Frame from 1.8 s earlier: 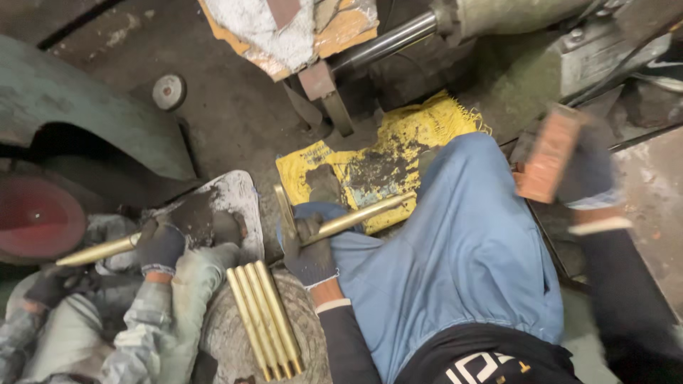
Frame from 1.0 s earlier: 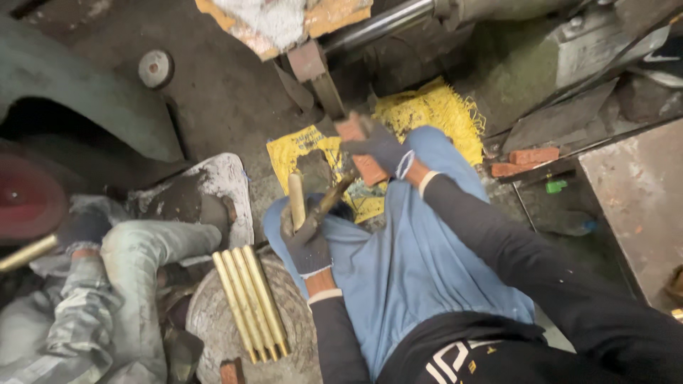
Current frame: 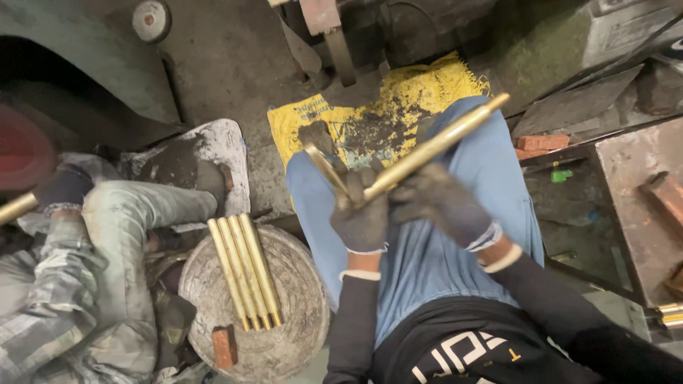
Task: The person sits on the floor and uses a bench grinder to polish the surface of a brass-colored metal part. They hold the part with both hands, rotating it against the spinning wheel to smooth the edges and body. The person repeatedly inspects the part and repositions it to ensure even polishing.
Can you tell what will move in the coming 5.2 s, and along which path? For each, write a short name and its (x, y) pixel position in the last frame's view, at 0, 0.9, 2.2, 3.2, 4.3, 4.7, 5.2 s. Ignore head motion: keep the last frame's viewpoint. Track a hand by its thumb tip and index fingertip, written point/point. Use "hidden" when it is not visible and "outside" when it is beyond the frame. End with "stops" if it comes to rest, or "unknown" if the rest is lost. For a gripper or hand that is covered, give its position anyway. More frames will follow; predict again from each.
L-shaped brass crank handle: (411, 162) (396, 116) (400, 105) (422, 124) (426, 146) (409, 147) (402, 144)
left hand: (345, 199)/(342, 167) (362, 105)/(362, 98) (357, 113)/(356, 106) (408, 189)/(403, 167) (370, 102)/(372, 102) (367, 104)/(367, 105) (365, 102)/(366, 111)
right hand: (421, 185)/(408, 183) (384, 122)/(379, 125) (392, 106)/(388, 112) (414, 146)/(406, 133) (428, 145)/(424, 138) (406, 150)/(402, 141) (406, 139)/(397, 133)

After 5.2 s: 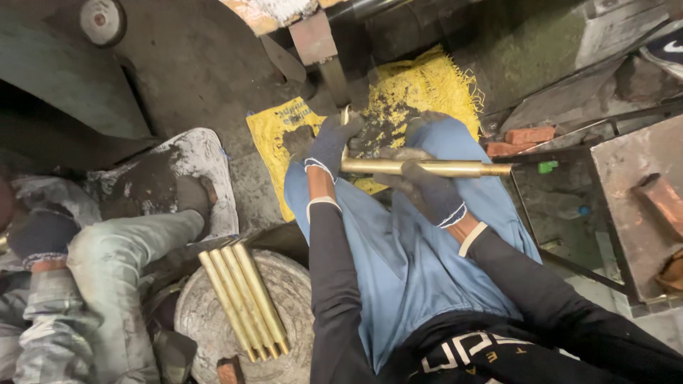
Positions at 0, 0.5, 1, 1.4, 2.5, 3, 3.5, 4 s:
L-shaped brass crank handle: (403, 167) (411, 158) (419, 228) (357, 236) (319, 161) (304, 163) (320, 173) (351, 180)
left hand: (359, 121)/(360, 128) (350, 143)/(352, 132) (450, 271)/(427, 235) (439, 242)/(418, 242) (341, 124)/(349, 123) (339, 118)/(341, 115) (348, 127)/(349, 128) (402, 181)/(399, 162)
right hand: (410, 166)/(400, 159) (444, 144)/(424, 146) (435, 215)/(419, 197) (412, 267)/(396, 241) (339, 154)/(340, 144) (335, 157)/(327, 148) (341, 163)/(335, 158) (386, 167)/(383, 143)

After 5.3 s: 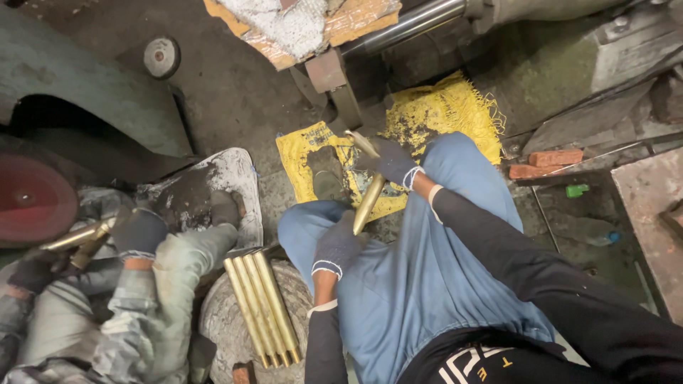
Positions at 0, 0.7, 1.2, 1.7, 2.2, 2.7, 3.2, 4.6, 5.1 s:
L-shaped brass crank handle: (374, 191) (381, 192) (380, 182) (374, 184) (378, 257) (336, 157) (337, 165) (322, 247) (315, 195)
left hand: (365, 235)/(354, 224) (370, 233)/(362, 218) (380, 217)/(377, 206) (376, 225)/(370, 218) (344, 289)/(342, 257) (305, 167)/(308, 155) (313, 175)/(315, 168) (301, 243)/(307, 226) (292, 171)/(311, 174)
right hand: (359, 162)/(370, 155) (370, 159)/(380, 154) (377, 143)/(379, 137) (372, 145)/(372, 147) (410, 245)/(408, 230) (360, 150)/(363, 137) (361, 148)/(373, 148) (384, 263)/(376, 253) (394, 180)/(379, 178)

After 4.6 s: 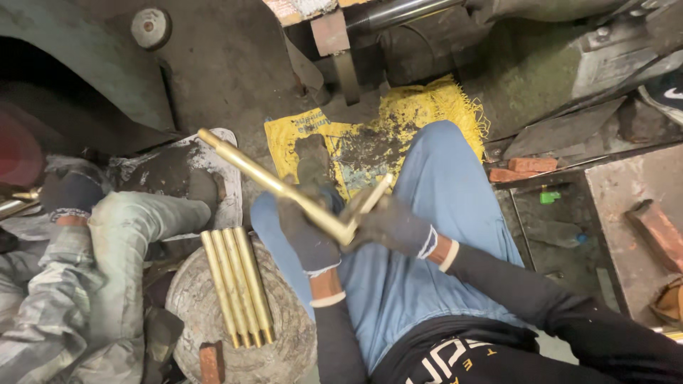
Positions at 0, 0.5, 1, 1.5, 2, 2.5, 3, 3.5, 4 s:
L-shaped brass crank handle: (299, 199) (296, 156) (311, 146) (312, 136) (321, 136) (334, 129) (358, 151) (435, 215) (413, 193)
left hand: (278, 192)/(286, 179) (275, 132)/(293, 139) (298, 127)/(300, 132) (301, 122)/(306, 125) (312, 122)/(307, 128) (322, 115)/(328, 119) (362, 145)/(359, 142) (370, 187)/(363, 156) (361, 136)/(365, 126)
right hand: (358, 219)/(351, 211) (372, 144)/(359, 144) (353, 118)/(356, 124) (356, 120)/(358, 122) (363, 116)/(358, 120) (378, 114)/(373, 122) (423, 132)/(395, 138) (440, 152)/(404, 178) (413, 179)/(392, 153)

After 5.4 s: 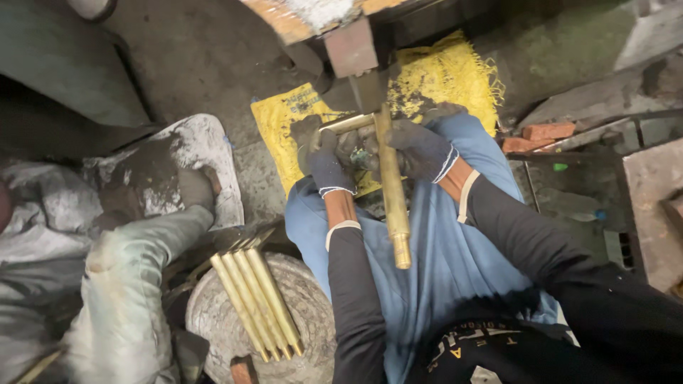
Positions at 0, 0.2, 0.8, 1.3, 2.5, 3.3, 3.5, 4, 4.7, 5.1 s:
L-shaped brass crank handle: (390, 171) (387, 167) (409, 216) (529, 283) (348, 158) (343, 151) (343, 151) (340, 147) (336, 153) (384, 236)
left hand: (332, 130)/(335, 128) (318, 132)/(321, 130) (329, 166)/(328, 143) (453, 278)/(451, 266) (328, 174)/(327, 169) (323, 161)/(322, 153) (322, 159)/(320, 151) (319, 160)/(319, 153) (317, 166)/(318, 158) (358, 225)/(354, 218)
right hand: (391, 136)/(367, 135) (383, 135)/(366, 135) (425, 193)/(369, 185) outside/(536, 231) (410, 78)/(368, 84) (396, 74)/(367, 76) (392, 78)/(367, 80) (383, 83)/(364, 85) (379, 108)/(366, 111) (446, 156)/(425, 142)

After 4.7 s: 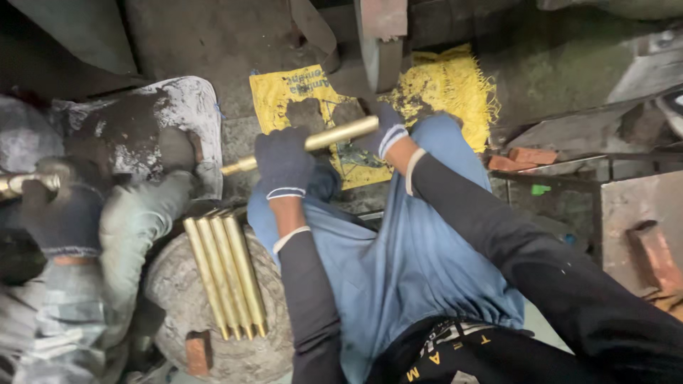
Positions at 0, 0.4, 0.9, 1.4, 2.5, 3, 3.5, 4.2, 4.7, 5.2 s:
L-shaped brass crank handle: (323, 139) (360, 222) (397, 297) (401, 311) (298, 287) (294, 281) (275, 308) (302, 192) (321, 152) (315, 118)
reddish-brown polishing compound bar: (656, 257) (656, 257) (656, 257) (656, 257) (677, 263) (647, 221) (414, 150) (626, 186) outside outside
left hand: (303, 147)/(304, 139) (335, 209)/(333, 202) (368, 287)/(369, 285) (368, 300)/(370, 296) (280, 291)/(302, 282) (283, 283)/(291, 261) (264, 311)/(272, 287) (302, 172)/(307, 177) (315, 125)/(322, 122) (301, 79)/(303, 85)
right hand: (371, 101)/(359, 102) (432, 151)/(413, 134) (450, 201)/(419, 181) (459, 212)/(424, 191) (623, 200)/(647, 193) (676, 193)/(669, 188) (389, 127)/(385, 117) (633, 178)/(633, 178) (489, 168)/(483, 144) (393, 117)/(385, 118)

